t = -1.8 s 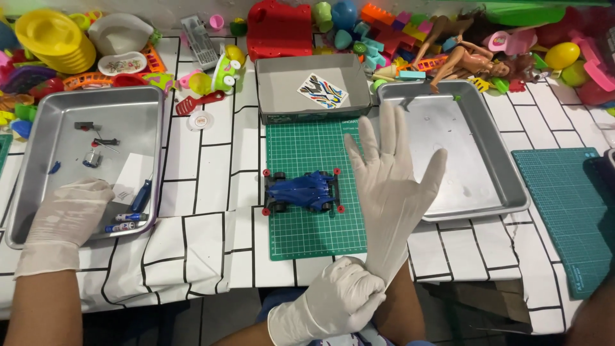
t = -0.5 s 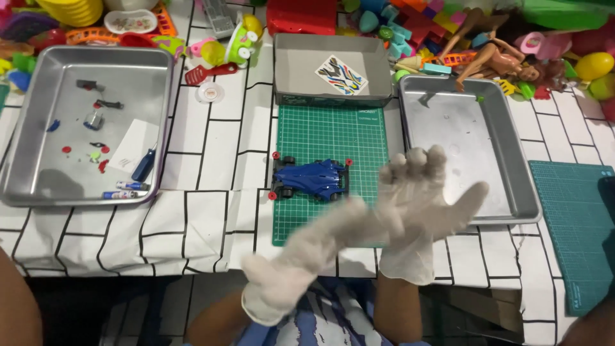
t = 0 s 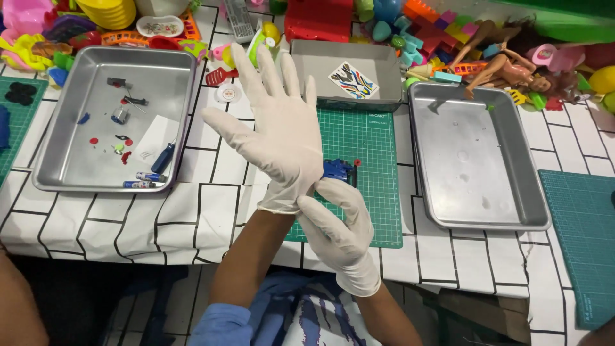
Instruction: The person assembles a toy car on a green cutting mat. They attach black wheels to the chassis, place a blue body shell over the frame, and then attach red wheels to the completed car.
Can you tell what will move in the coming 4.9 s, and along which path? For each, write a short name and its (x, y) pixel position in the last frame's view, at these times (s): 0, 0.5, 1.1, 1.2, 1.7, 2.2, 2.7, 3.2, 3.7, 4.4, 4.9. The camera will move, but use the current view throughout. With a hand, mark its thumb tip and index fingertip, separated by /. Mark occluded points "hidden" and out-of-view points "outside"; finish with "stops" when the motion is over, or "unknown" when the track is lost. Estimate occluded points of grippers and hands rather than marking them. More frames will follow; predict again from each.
blue toy car: (334, 171) (334, 171) (334, 171) (334, 171) (334, 171) (334, 171) (334, 171) (312, 166) (313, 171) stops
left hand: (205, 114)/(231, 51) (199, 90)/(231, 18) (245, 185)/(324, 105) (246, 200)/(327, 127) (352, 205)/(349, 181) (364, 231)/(349, 228) (361, 225)/(348, 223) (346, 190)/(333, 194) (348, 197)/(339, 189) (348, 200)/(339, 187) (349, 203)/(340, 189)
right hand: (302, 202)/(304, 199) (307, 226)/(303, 219) (257, 266)/(244, 254) (283, 259)/(288, 208) (382, 151)/(379, 149) (365, 141)/(362, 141) (363, 144)/(361, 143) (361, 156)/(359, 155) (357, 156)/(357, 154) (356, 162)/(358, 159) (356, 162)/(359, 161)

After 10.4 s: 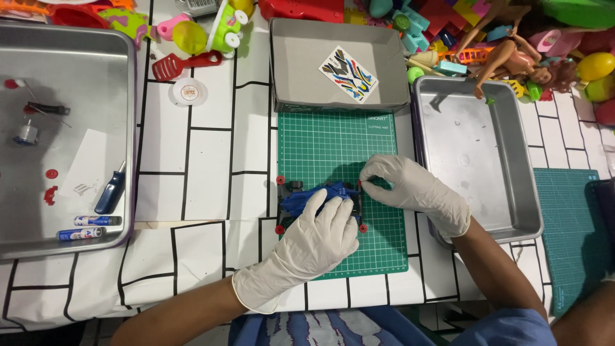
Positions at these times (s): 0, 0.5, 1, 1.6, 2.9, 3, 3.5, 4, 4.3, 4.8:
blue toy car: (316, 200) (316, 200) (316, 200) (316, 200) (328, 200) (330, 199) (338, 201) (335, 202) stops
left hand: (359, 235)/(350, 219) (359, 234)/(351, 218) (359, 235)/(350, 218) (358, 236)/(349, 219) (361, 238)/(355, 222) (363, 237)/(357, 219) (354, 223)/(351, 203) (351, 222)/(347, 205) (349, 224)/(355, 207) (349, 221)/(351, 207)
right hand: (362, 185)/(361, 181) (361, 185)/(360, 180) (364, 185)/(362, 181) (362, 184)/(358, 180) (420, 169)/(416, 161) (476, 150)/(467, 149) (504, 143)/(497, 138) (465, 167)/(466, 157) (382, 232)/(374, 225) (372, 233)/(365, 227)

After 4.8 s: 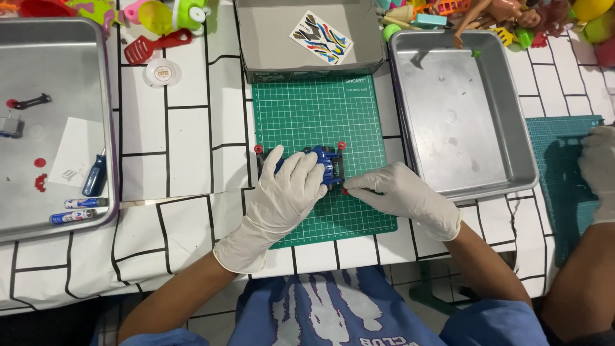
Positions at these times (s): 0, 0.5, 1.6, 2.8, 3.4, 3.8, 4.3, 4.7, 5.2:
left hand: (323, 179)/(323, 165) (324, 176)/(322, 167) (324, 172)/(320, 172) (328, 169)/(321, 161) (331, 177)/(323, 164) (328, 193)/(322, 166) (339, 235)/(330, 204) (347, 231)/(336, 209) (347, 229)/(329, 181)
right hand: (350, 192)/(342, 186) (351, 191)/(340, 190) (347, 196)/(341, 188) (349, 194)/(342, 189) (348, 195)/(348, 190) (467, 92)/(470, 88) (473, 92)/(469, 88) (469, 89)/(466, 90) (285, 142)/(285, 142)

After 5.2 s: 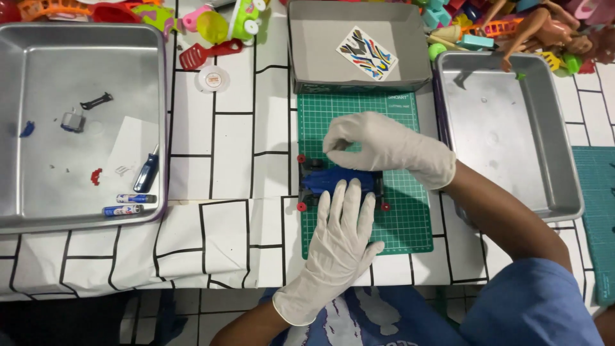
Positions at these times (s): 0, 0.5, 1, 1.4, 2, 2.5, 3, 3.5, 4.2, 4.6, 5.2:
blue toy car: (342, 183) (336, 182) (333, 182) (331, 180) (329, 180) (327, 179) (325, 179) (322, 179) (319, 179) (304, 187) (388, 190)
right hand: (332, 154)/(333, 154) (303, 155)/(303, 156) (302, 156)/(302, 157) (303, 157)/(300, 158) (301, 158)/(301, 158) (300, 157)/(297, 158) (301, 159)/(301, 158) (302, 157)/(298, 160) (303, 157)/(302, 159) (304, 153)/(312, 157) (509, 117)/(506, 124)

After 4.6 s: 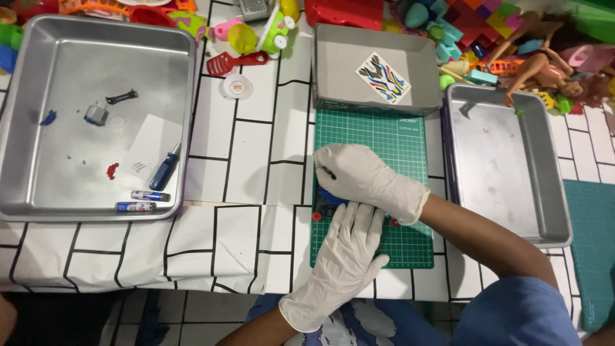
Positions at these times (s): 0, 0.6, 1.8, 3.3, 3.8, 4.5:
blue toy car: (334, 198) (406, 203) stops
left hand: (388, 256)/(379, 211) (391, 256)/(390, 211) (317, 223)/(320, 210) (344, 238)/(341, 211) (370, 246)/(365, 238) (364, 242)/(361, 243)
right hand: (321, 166)/(329, 170) (512, 149)/(509, 155) (515, 137)/(510, 137) (380, 240)/(386, 238) (369, 234)/(366, 241) (364, 239)/(363, 234)

